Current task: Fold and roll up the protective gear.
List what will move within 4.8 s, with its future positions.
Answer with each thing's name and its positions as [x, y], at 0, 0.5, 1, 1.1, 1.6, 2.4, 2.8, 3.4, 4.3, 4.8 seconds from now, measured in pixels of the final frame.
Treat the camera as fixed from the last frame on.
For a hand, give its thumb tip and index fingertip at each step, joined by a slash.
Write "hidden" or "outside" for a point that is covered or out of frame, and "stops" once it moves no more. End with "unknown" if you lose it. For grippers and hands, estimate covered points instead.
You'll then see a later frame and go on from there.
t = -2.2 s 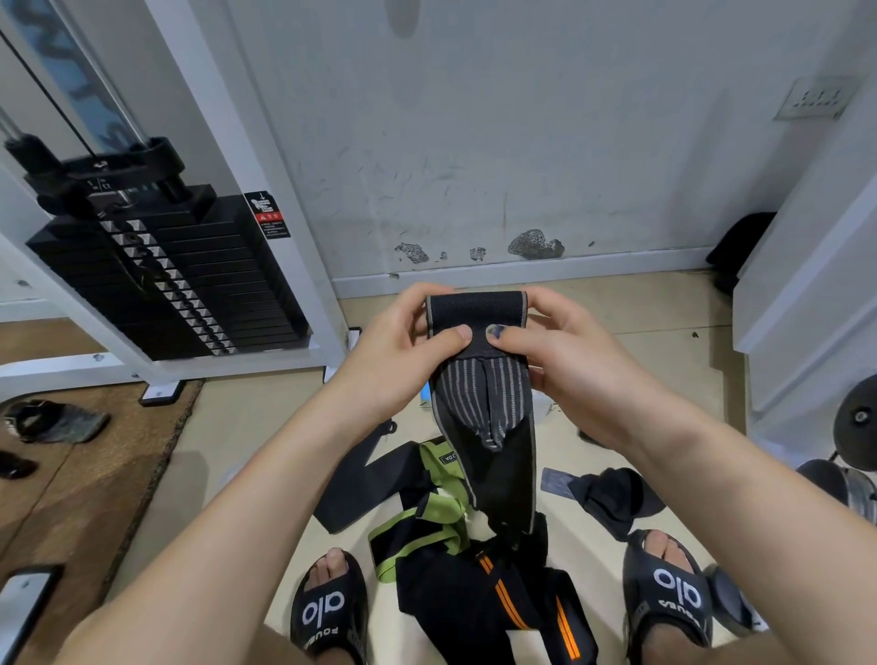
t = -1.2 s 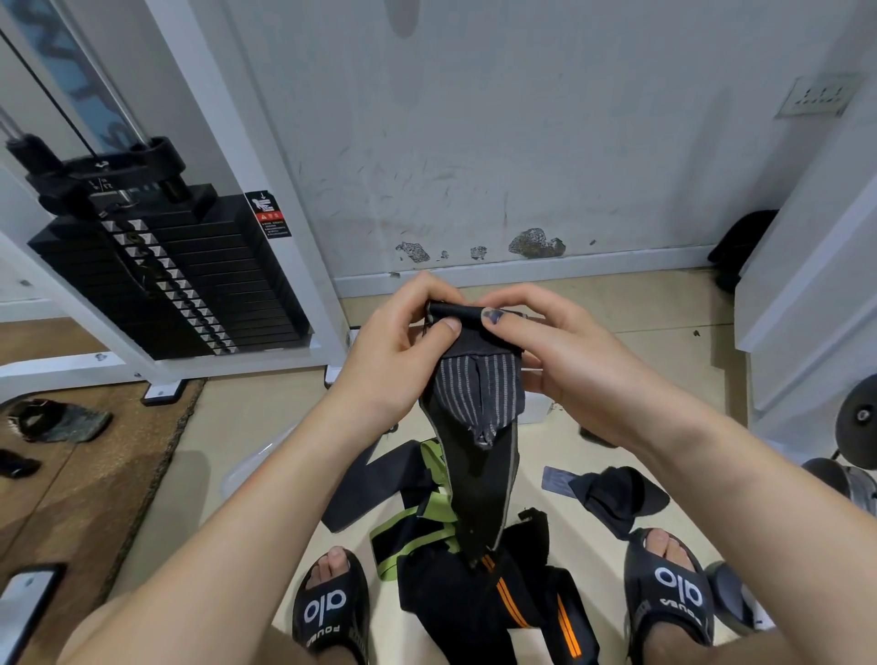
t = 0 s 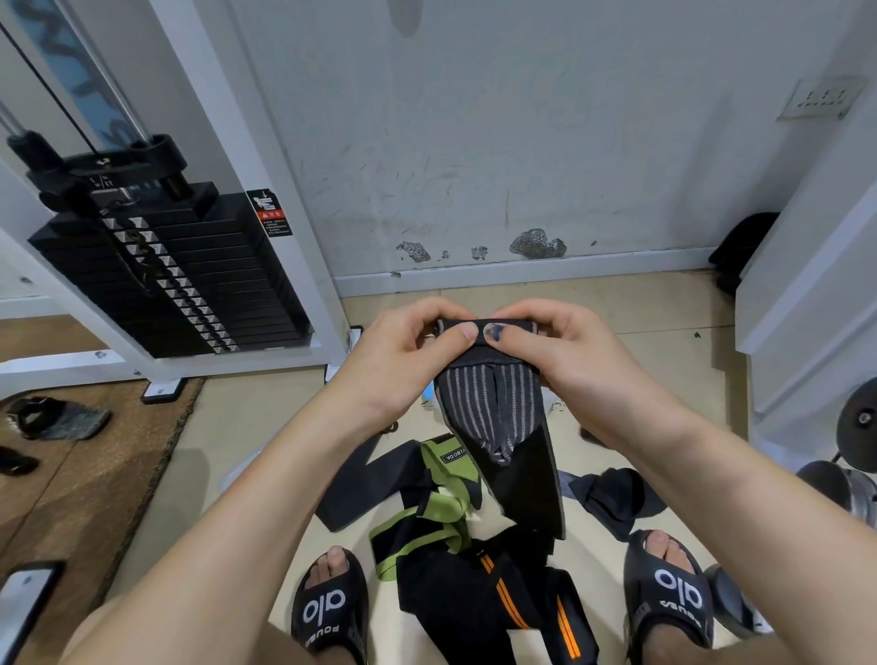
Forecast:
black wrist wrap with grey edging: [493, 391] [486, 391] [485, 382] [488, 382] [473, 380] [474, 373] [495, 379] [471, 380] [500, 375] [494, 384]
left hand: [478, 326]/[484, 330] [467, 335]/[471, 327] [462, 329]/[464, 319] [471, 326]/[480, 308] [472, 333]/[472, 315] [475, 323]/[481, 305] [467, 331]/[476, 304] [472, 331]/[475, 306] [488, 310]/[482, 309] [495, 335]/[487, 321]
right hand: [488, 333]/[479, 333] [485, 335]/[483, 324] [488, 328]/[477, 326] [491, 330]/[477, 324] [485, 335]/[467, 324] [496, 344]/[482, 305] [493, 328]/[482, 308] [491, 322]/[478, 318] [522, 262]/[497, 280] [504, 283]/[486, 300]

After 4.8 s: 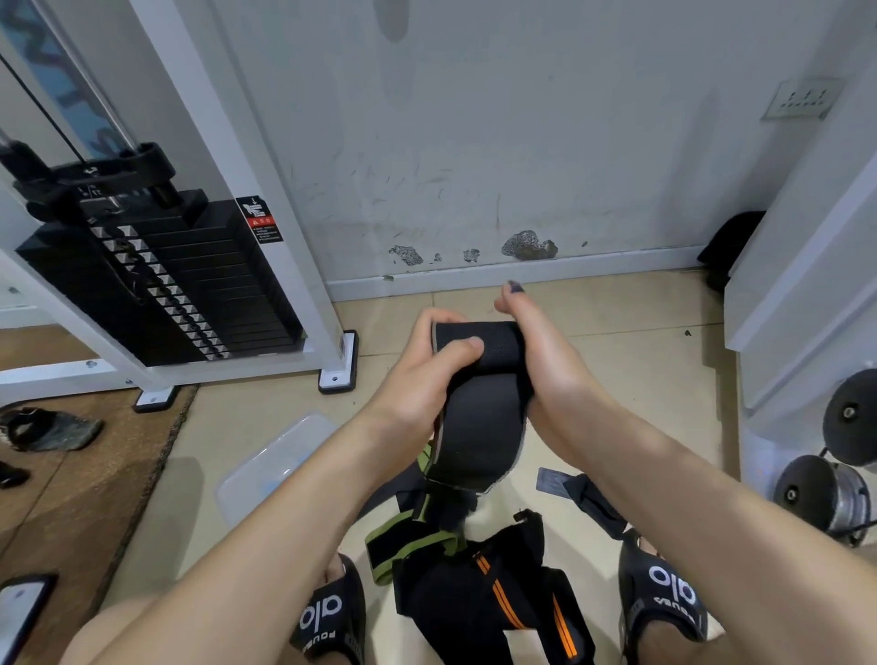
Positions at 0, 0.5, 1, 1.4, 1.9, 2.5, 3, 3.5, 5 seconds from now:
black wrist wrap with grey edging: [482, 387] [473, 371] [468, 369] [477, 365] [470, 363] [449, 350] [470, 367] [458, 354] [463, 324]
left hand: [482, 338]/[474, 324] [462, 346]/[452, 303] [462, 329]/[457, 308] [460, 319]/[471, 308] [456, 319]/[460, 302] [439, 320]/[442, 297] [455, 335]/[455, 306] [445, 326]/[451, 298] [470, 353]/[475, 305]
right hand: [489, 287]/[474, 303] [476, 321]/[464, 316] [475, 335]/[472, 296] [480, 327]/[474, 311] [482, 324]/[474, 310] [533, 259]/[515, 277] [473, 301]/[461, 324] [473, 326]/[467, 299] [492, 313]/[506, 304]

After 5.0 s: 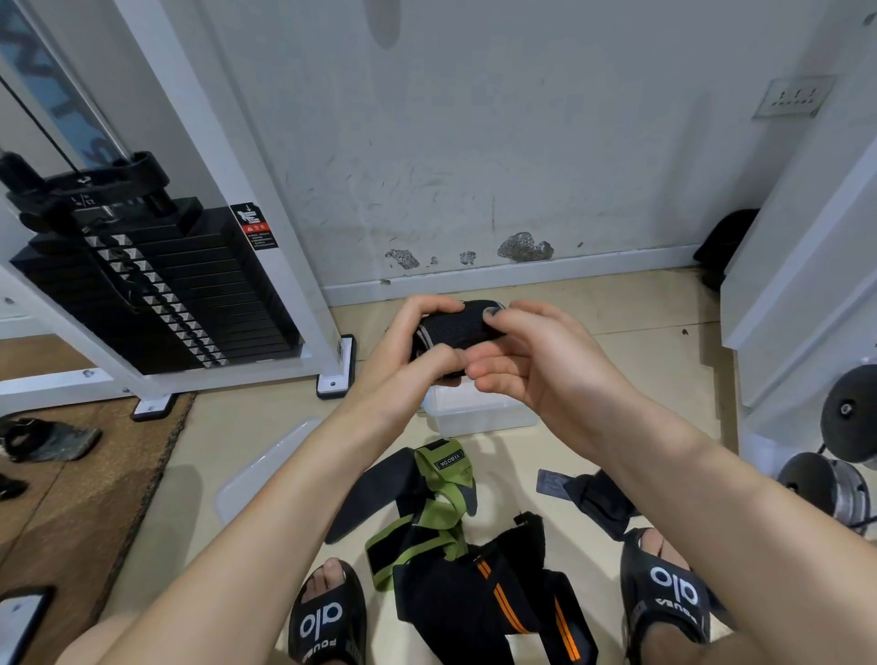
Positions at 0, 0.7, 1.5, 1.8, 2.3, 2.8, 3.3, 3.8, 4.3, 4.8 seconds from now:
black wrist wrap with grey edging: [456, 329] [459, 352] [460, 373] [467, 370] [561, 417] [556, 439] [565, 439] [565, 439] hidden hidden
black XTEP wrist wrap: [598, 498] [598, 498] [598, 498] [598, 498] [598, 498] [598, 498] [613, 480] [573, 486] [568, 462] [537, 536]
black XTEP wrist wrap: [441, 599] [441, 599] [441, 599] [441, 599] [441, 599] [441, 599] [507, 576] [500, 544] [451, 481] [421, 496]
left hand: [464, 358]/[469, 310] [453, 317]/[451, 327] [453, 339]/[456, 350] [466, 341]/[467, 354] [531, 427]/[521, 411] [550, 510]/[544, 487] [527, 519]/[521, 509] [517, 491]/[517, 494] [463, 422]/[456, 436] [399, 396]/[391, 390]
right hand: [486, 318]/[501, 308] [463, 324]/[466, 304] [464, 347]/[461, 349] [473, 379]/[477, 351] [573, 429]/[569, 408] [577, 451]/[568, 434] [581, 496]/[588, 480] [580, 502]/[583, 493] [573, 447]/[567, 442] [536, 438]/[509, 437]

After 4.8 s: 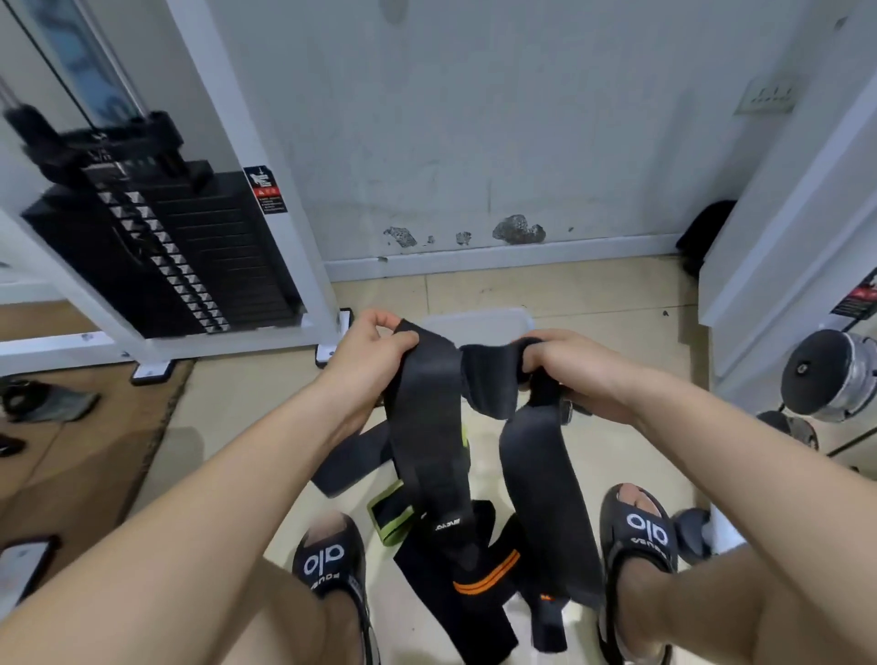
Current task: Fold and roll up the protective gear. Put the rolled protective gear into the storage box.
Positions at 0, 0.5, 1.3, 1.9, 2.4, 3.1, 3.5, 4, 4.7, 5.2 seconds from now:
black XTEP wrist wrap: [534, 446] [534, 414] [543, 431] [481, 410] [496, 446] [531, 439] [549, 425] [558, 404] [523, 501] [577, 484]
black XTEP wrist wrap: [429, 425] [438, 404] [417, 530] [445, 533] [470, 605] [450, 584] [460, 431] [433, 455] [449, 445] [437, 406]
black wrap with orange stripes: [489, 576] [489, 576] [489, 576] [489, 576] [489, 576] [489, 576] [446, 519] [476, 502] [488, 543] [483, 515]
left hand: [413, 332]/[406, 326] [419, 306]/[415, 304] [430, 498]/[426, 504] [393, 487]/[399, 454] [495, 607]/[480, 583] [500, 572]/[489, 569] [438, 432]/[451, 420] [393, 448]/[428, 417] [448, 435]/[466, 422] [408, 336]/[418, 318]
right hand: [533, 372]/[509, 372] [500, 381]/[491, 389] [512, 379]/[500, 387] [477, 405]/[487, 382] [496, 427]/[511, 414] [521, 410]/[535, 407] [514, 364]/[533, 373] [521, 375]/[530, 381] [475, 479]/[456, 426] [523, 469]/[522, 435]

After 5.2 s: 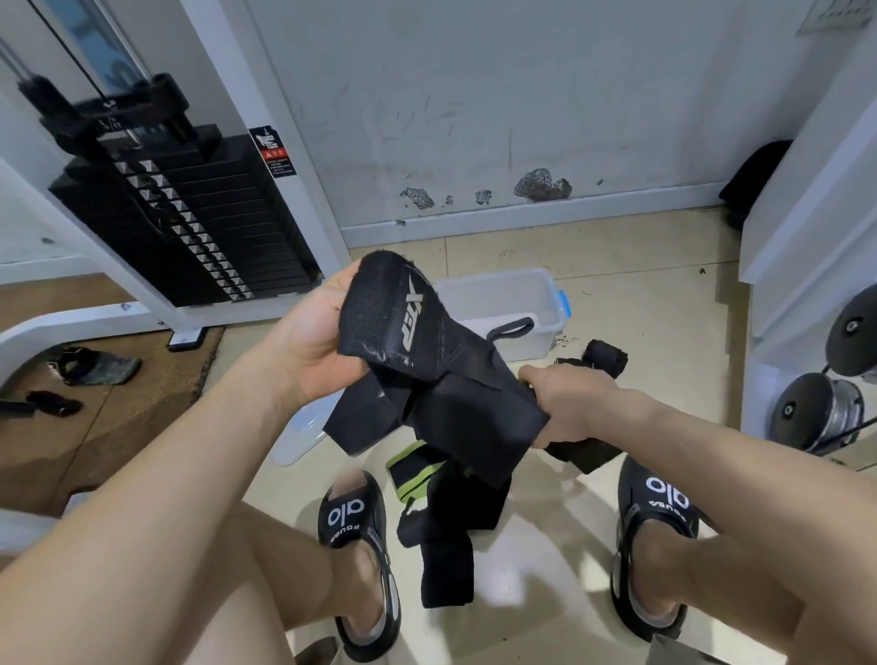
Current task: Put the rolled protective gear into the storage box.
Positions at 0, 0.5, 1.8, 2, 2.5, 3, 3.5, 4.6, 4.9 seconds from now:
black XTEP wrist wrap: [582, 446] [573, 398] [506, 399] [529, 423] [513, 402] [581, 376] [522, 359] [525, 399] [538, 407]
black XTEP wrist wrap: [425, 363] [405, 388] [415, 361] [422, 356] [416, 375] [416, 371] [414, 376] [412, 381] [404, 358]
left hand: [400, 294]/[406, 273] [370, 353]/[409, 313] [411, 332]/[425, 330] [414, 330]/[436, 316] [425, 318]/[434, 332] [408, 345]/[426, 317] [398, 373]/[428, 340] [426, 322]/[425, 336] [406, 280]/[399, 296]
right hand: [531, 430]/[531, 397] [532, 388]/[526, 340] [479, 354]/[460, 328] [492, 361]/[466, 332] [501, 410]/[457, 346] [561, 320]/[545, 266] [483, 335]/[481, 311] [456, 367]/[468, 368] [485, 366]/[486, 367]

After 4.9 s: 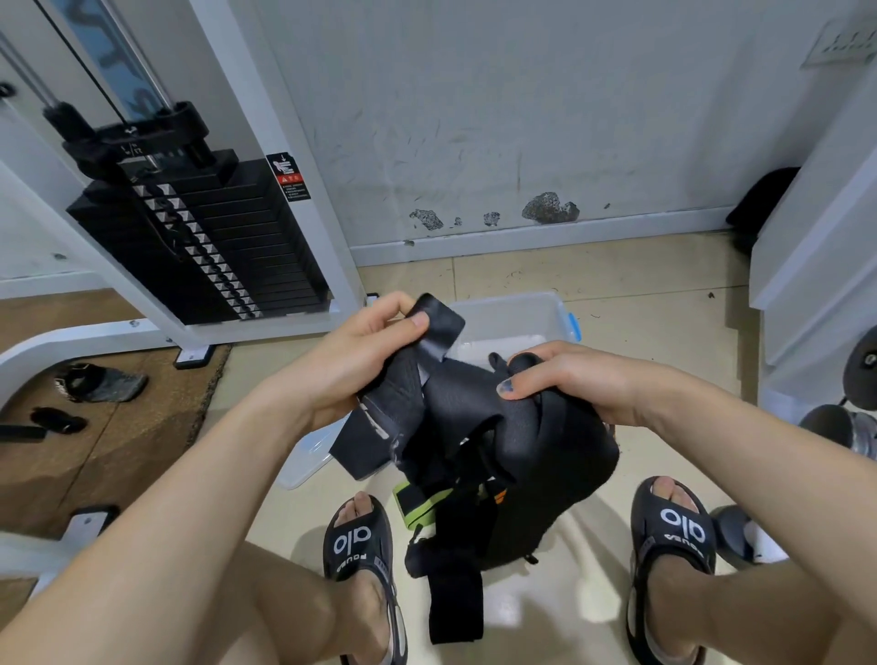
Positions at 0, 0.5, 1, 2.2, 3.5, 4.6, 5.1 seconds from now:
black XTEP wrist wrap: [559, 446] [585, 428] [611, 431] [489, 352] [505, 361] [501, 390] [498, 395]
black XTEP wrist wrap: [425, 395] [440, 402] [384, 424] [442, 408] [425, 364] [421, 307] [424, 298]
left hand: [427, 315]/[420, 332] [397, 316]/[381, 356] [404, 327]/[385, 366] [435, 255]/[452, 311] [408, 238]/[425, 262] [407, 263]/[424, 240] [407, 267]/[423, 242]
right hand: [504, 402]/[505, 402] [552, 362]/[549, 370] [561, 341]/[570, 361] [494, 377]/[461, 339] [502, 313]/[488, 302] [480, 320]/[469, 322] [479, 316]/[467, 330]

